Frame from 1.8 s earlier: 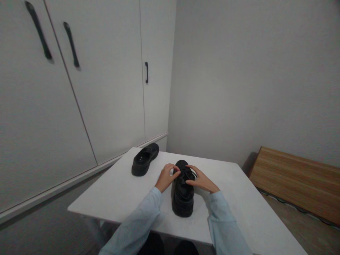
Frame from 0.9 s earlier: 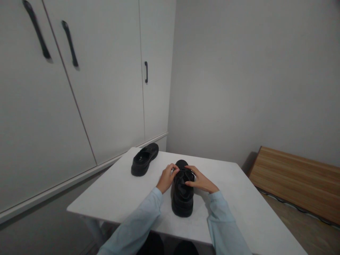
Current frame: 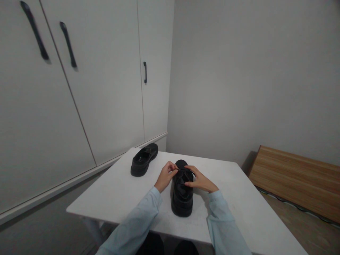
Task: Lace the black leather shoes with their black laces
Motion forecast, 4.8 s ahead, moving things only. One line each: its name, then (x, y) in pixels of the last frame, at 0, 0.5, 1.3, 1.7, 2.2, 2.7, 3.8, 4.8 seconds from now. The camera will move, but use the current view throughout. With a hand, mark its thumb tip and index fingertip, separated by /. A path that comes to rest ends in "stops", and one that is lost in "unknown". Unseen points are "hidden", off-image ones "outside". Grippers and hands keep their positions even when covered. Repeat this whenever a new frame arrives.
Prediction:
black shoelace: (181, 171) (180, 171) (180, 171) (179, 171) (178, 171) (177, 171) (177, 171) (172, 162)
left hand: (178, 170)/(173, 170) (178, 171)/(175, 171) (177, 172)/(177, 168) (174, 170)/(172, 169) (173, 165)/(169, 165) (173, 165)/(169, 165) (176, 173)/(172, 167) (169, 163)/(168, 159)

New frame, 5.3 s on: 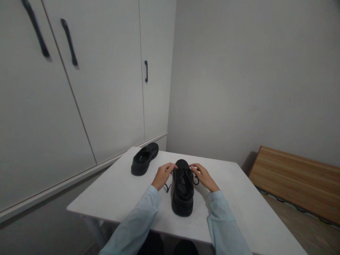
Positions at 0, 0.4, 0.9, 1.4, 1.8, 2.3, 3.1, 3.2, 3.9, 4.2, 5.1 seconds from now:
black shoelace: (183, 172) (187, 172) (188, 173) (188, 172) (189, 171) (191, 170) (191, 170) (191, 170) (192, 171) (193, 169) (194, 168)
left hand: (175, 165)/(178, 169) (175, 165)/(179, 175) (179, 171)/(182, 165) (180, 172)/(183, 167) (181, 172)/(183, 166) (184, 180)/(184, 165) stops
right hand: (191, 167)/(189, 167) (191, 171)/(191, 169) (189, 171)/(190, 171) (189, 169)/(190, 170) (191, 166)/(191, 169) (190, 168)/(193, 162) (192, 170)/(191, 168) (191, 171)/(191, 168) (194, 171)/(195, 171) (195, 168)/(196, 171) (199, 164)/(201, 166)

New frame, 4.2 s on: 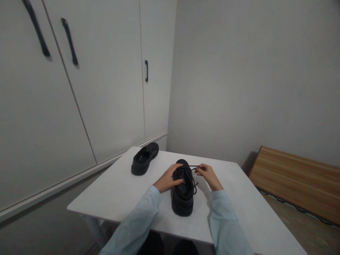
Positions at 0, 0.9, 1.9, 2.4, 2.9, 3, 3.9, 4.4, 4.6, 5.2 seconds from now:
black shoelace: (193, 169) (194, 168) (194, 171) (196, 167) (198, 162) (198, 162) (189, 173) (189, 173) (189, 173) (182, 171)
left hand: (183, 181)/(184, 165) (183, 181)/(183, 165) (183, 181)/(183, 165) (183, 181)/(182, 164) (183, 181)/(183, 165) (183, 181)/(183, 165) (182, 175)/(183, 166) (179, 170)/(181, 167) (178, 170)/(179, 168) (177, 169)/(177, 169)
right hand: (195, 168)/(196, 170) (200, 163)/(201, 166) (193, 174)/(195, 177) (200, 167)/(201, 170) (207, 160)/(208, 161) (203, 161)/(205, 161) (194, 165)/(197, 155) (187, 177)/(186, 166) (187, 179)/(186, 166) (186, 181)/(186, 166)

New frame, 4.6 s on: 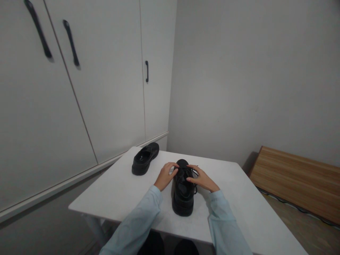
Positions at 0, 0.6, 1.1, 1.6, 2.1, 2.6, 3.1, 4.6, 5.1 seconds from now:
black shoelace: (186, 171) (183, 171) (182, 170) (181, 170) (180, 168) (178, 169) (178, 169) (168, 163) (167, 162)
left hand: (178, 170)/(179, 168) (178, 169)/(178, 169) (177, 166)/(177, 168) (177, 166)/(177, 168) (178, 168)/(174, 166) (175, 165)/(171, 165) (177, 170)/(175, 168) (164, 158)/(161, 157) (162, 158)/(160, 157)

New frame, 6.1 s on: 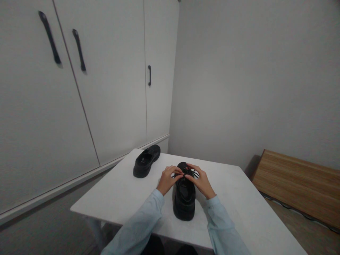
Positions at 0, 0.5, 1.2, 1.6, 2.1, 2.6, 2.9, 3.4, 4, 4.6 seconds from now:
black shoelace: (187, 174) (195, 172) (203, 174) (201, 174) (199, 176) (194, 175) (186, 172) (176, 165) (177, 169) (174, 170)
left hand: (184, 176)/(182, 173) (181, 172)/(180, 167) (177, 169)/(179, 167) (177, 171)/(179, 169) (178, 170)/(179, 169) (178, 169)/(179, 170) (178, 168)/(178, 169) (172, 162)/(172, 164) (176, 163)/(175, 165) (174, 174)/(175, 173)
right hand: (186, 176)/(186, 164) (196, 166)/(197, 166) (217, 162)/(219, 162) (204, 165)/(205, 163) (198, 167)/(198, 164) (188, 179)/(187, 170) (185, 179)/(184, 174) (185, 179)/(185, 174) stops

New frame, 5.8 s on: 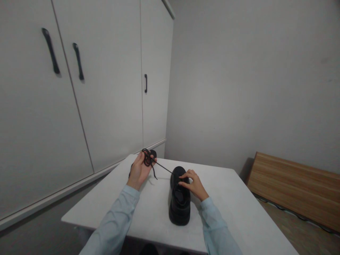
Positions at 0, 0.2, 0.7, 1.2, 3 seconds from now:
black shoelace: (150, 159) (150, 156) (170, 172) (165, 174) (158, 167)
left hand: (145, 152)/(146, 153) (149, 150)/(149, 149) (173, 175)/(173, 174) (167, 176)/(167, 175) (163, 170)/(163, 165)

